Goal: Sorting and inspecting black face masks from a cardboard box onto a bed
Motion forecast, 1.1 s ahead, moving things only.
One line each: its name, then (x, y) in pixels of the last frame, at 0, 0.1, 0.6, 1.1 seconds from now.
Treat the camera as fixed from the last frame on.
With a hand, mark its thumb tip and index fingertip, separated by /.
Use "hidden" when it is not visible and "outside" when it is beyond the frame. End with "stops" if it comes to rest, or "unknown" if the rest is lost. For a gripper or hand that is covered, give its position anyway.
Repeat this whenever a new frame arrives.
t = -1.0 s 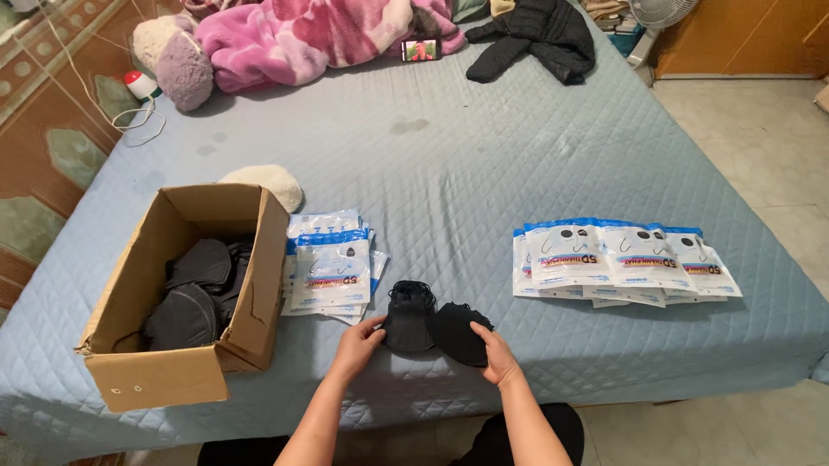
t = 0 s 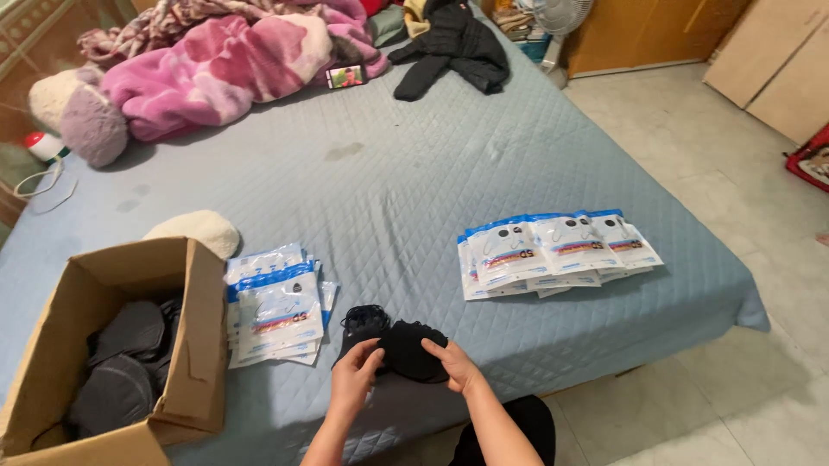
stack of black face masks: (417, 352) (416, 352) (421, 355) (424, 336)
black face mask: (409, 349) (408, 350) (385, 345) (364, 347)
left hand: (380, 351)/(381, 343) (379, 351)/(382, 345) (366, 351)/(368, 349) (334, 361)/(335, 347)
right hand: (420, 339)/(413, 340) (420, 338)/(416, 347) (420, 336)/(417, 343) (443, 326)/(423, 321)

